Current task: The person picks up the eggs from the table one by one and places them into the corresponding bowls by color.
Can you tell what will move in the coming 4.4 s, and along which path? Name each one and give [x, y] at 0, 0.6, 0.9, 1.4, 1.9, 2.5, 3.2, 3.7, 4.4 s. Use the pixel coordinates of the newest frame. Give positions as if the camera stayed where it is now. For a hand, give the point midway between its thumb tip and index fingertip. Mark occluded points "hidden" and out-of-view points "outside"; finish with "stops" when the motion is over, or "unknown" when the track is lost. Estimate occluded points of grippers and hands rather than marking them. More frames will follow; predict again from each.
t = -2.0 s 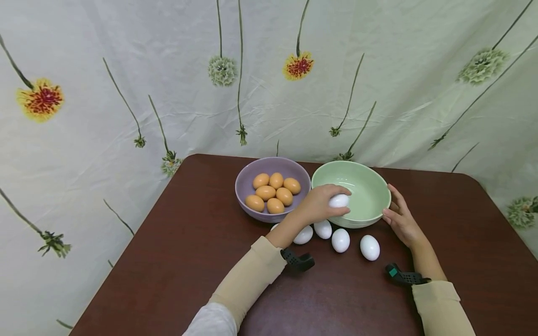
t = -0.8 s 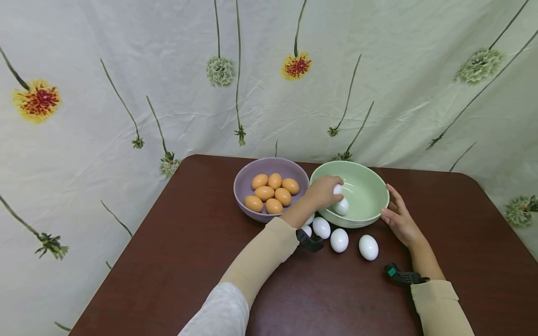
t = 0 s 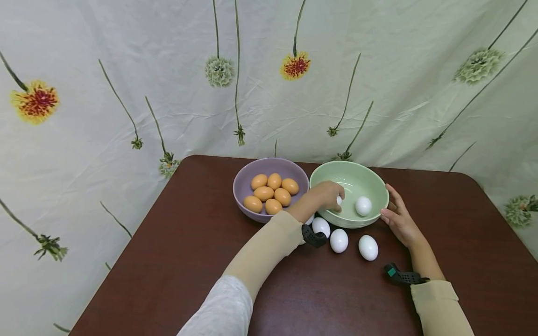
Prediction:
left hand: [330, 204] [331, 204] [336, 199] [338, 199] [334, 207] [319, 218] [293, 233] [280, 237] [274, 238]

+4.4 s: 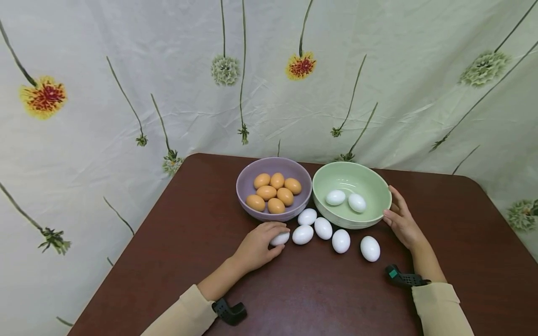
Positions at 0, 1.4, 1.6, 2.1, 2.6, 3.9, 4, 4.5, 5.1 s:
white egg: [281, 237] [279, 239] [281, 236] [289, 229] [308, 221] [341, 204] [343, 203] [350, 205] [350, 207]
left hand: [276, 237] [275, 238] [277, 236] [287, 230] [305, 222] [338, 204] [340, 204] [346, 206] [346, 209]

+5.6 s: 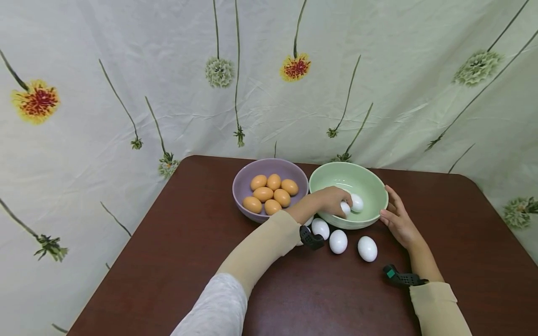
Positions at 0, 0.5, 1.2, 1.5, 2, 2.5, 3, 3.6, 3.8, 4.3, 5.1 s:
left hand: [338, 212] [337, 212] [340, 201] [336, 203] [326, 209] [317, 216] [304, 228] [299, 235] [299, 237] [299, 242] [300, 242]

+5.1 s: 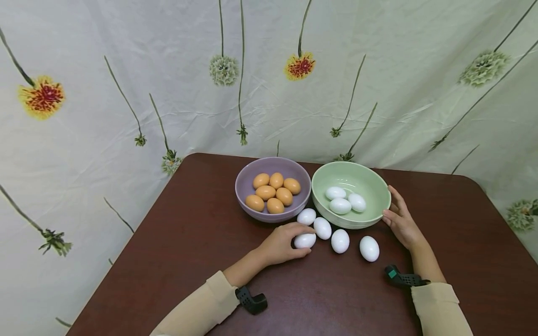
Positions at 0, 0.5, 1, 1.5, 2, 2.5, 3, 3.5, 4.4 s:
white egg: [305, 241] [306, 239] [312, 236] [320, 229] [332, 213] [342, 205] [351, 204] [350, 207] [347, 211]
left hand: [302, 241] [302, 240] [308, 237] [317, 230] [329, 214] [341, 205] [348, 205] [346, 210] [342, 214]

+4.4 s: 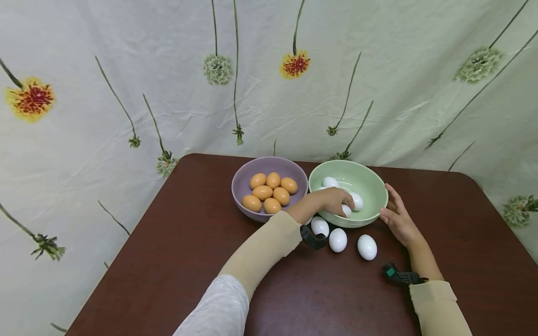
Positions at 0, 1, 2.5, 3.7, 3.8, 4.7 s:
white egg: [330, 183] [344, 186] stops
left hand: [339, 213] [342, 205] [307, 221] [298, 229] [299, 227] [299, 223]

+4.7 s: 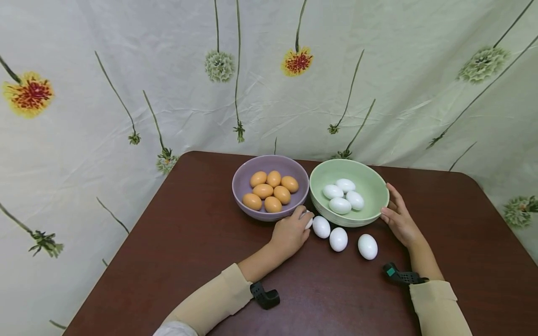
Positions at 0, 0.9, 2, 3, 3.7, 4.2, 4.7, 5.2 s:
white egg: [306, 219] [301, 225] [311, 219] [329, 189] [342, 184] [346, 190] [343, 194] [341, 199]
left hand: [299, 222] [292, 227] [301, 219] [319, 187] [334, 182] [339, 189] [337, 194] [333, 200]

